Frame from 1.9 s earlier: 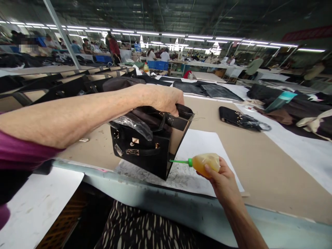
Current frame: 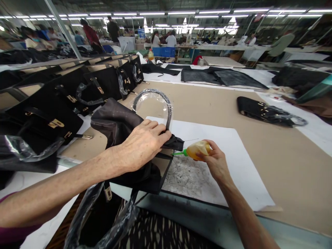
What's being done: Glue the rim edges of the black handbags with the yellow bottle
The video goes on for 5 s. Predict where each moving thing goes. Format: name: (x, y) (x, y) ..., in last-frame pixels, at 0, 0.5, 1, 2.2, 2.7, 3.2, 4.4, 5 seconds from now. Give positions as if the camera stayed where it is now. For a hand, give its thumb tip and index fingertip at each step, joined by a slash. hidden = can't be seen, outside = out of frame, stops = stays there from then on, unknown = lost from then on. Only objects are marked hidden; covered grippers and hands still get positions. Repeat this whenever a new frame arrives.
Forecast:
yellow glue bottle with green nozzle: (198, 150) (198, 155) (199, 158) (201, 177) (208, 192) (206, 194) (201, 178) (195, 173)
black handbag with plastic-wrapped handles: (137, 152) (135, 158) (134, 162) (132, 162) (133, 162) (133, 162) (134, 160) (134, 154)
left hand: (159, 146)/(167, 138) (156, 152)/(165, 146) (155, 154)/(165, 148) (157, 157)/(165, 148) (156, 156)/(165, 148) (156, 155)/(165, 147) (154, 152)/(165, 145) (156, 142)/(161, 142)
right hand: (196, 152)/(202, 142) (197, 156)/(203, 147) (198, 159)/(203, 149) (200, 180)/(204, 165) (206, 194)/(209, 177) (205, 193)/(205, 179) (199, 180)/(207, 168) (195, 177)/(199, 165)

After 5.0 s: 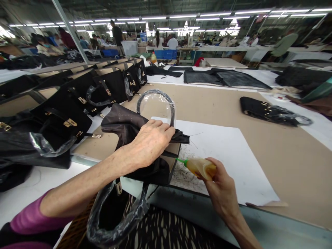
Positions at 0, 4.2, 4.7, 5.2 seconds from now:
yellow glue bottle with green nozzle: (200, 168) hidden hidden (289, 166)
black handbag with plastic-wrapped handles: (144, 149) outside outside hidden
left hand: (165, 138)/(169, 138) outside outside (163, 176)/(171, 166)

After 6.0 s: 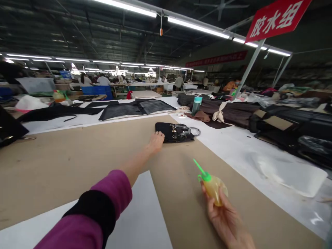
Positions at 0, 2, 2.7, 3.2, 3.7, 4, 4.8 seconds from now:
yellow glue bottle with green nozzle: (214, 189) (124, 224) (50, 178) hidden hidden hidden hidden
black handbag with plastic-wrapped handles: (173, 133) outside outside outside outside outside outside

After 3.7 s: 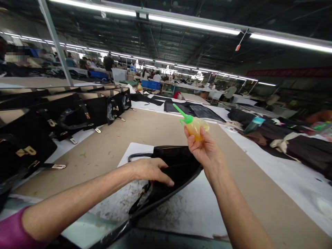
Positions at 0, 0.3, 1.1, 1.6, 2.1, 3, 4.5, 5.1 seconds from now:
yellow glue bottle with green nozzle: (196, 129) (197, 129) (193, 130) (195, 130) (186, 127) (223, 130) (259, 154) (252, 153)
black handbag with plastic-wrapped handles: (169, 178) (169, 180) (158, 167) (162, 164) (159, 161) (155, 169) (158, 185) (159, 185)
left hand: (175, 185)/(170, 182) (185, 191)/(185, 182) (100, 148)/(105, 137) (153, 161)/(153, 157) (165, 151)/(156, 145) (160, 137)/(162, 139) (183, 150)/(182, 150) (185, 152)/(184, 152)
right hand: (197, 126)/(196, 122) (199, 127)/(198, 123) (194, 130)/(191, 124) (196, 130)/(193, 125) (184, 126)/(186, 126) (221, 134)/(221, 125) (257, 158)/(268, 144) (249, 157)/(260, 143)

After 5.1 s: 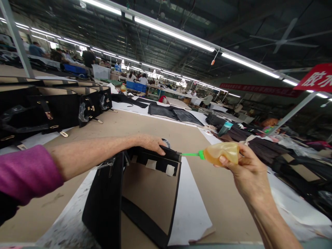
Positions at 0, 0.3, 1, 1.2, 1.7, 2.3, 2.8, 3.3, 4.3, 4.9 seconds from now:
yellow glue bottle with green nozzle: (221, 154) (220, 154) (220, 162) (223, 161) (217, 164) (205, 170) (204, 176) (197, 186) (178, 209) (168, 218)
black handbag with plastic-wrapped handles: (135, 194) (135, 193) (137, 199) (137, 199) (134, 191) (131, 182) (133, 182) (133, 181) (130, 183) (101, 211)
right hand: (218, 158)/(227, 145) (217, 161)/(227, 147) (217, 168)/(224, 153) (220, 165)/(229, 152) (215, 168)/(224, 155) (204, 172)/(211, 163) (202, 177)/(211, 169) (196, 188)/(202, 178) (181, 211)/(181, 201) (169, 226)/(169, 206)

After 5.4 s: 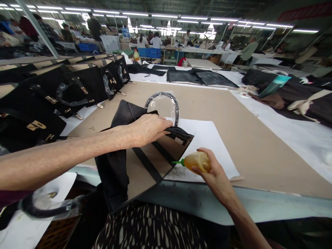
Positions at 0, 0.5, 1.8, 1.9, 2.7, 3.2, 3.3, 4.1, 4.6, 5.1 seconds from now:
yellow glue bottle with green nozzle: (197, 163) (203, 149) (197, 146) (196, 149) (195, 157) (192, 163) (192, 165) (187, 184) (188, 197) (189, 196)
black handbag with plastic-wrapped handles: (140, 156) (143, 145) (142, 153) (141, 154) (137, 161) (136, 163) (136, 162) (136, 159) stops
left hand: (164, 131)/(165, 131) (158, 121)/(163, 121) (153, 131)/(158, 129) (153, 131)/(158, 129) (149, 138)/(156, 135) (148, 139)/(155, 135) (148, 140)/(155, 135) (152, 137)/(157, 133) stops
right hand: (193, 164)/(197, 151) (200, 149)/(207, 141) (193, 147)/(200, 140) (193, 148)/(199, 142) (192, 157)/(198, 149) (190, 164)/(196, 155) (189, 165)/(196, 157) (184, 185)/(191, 172) (185, 198)/(191, 183) (187, 192)/(188, 186)

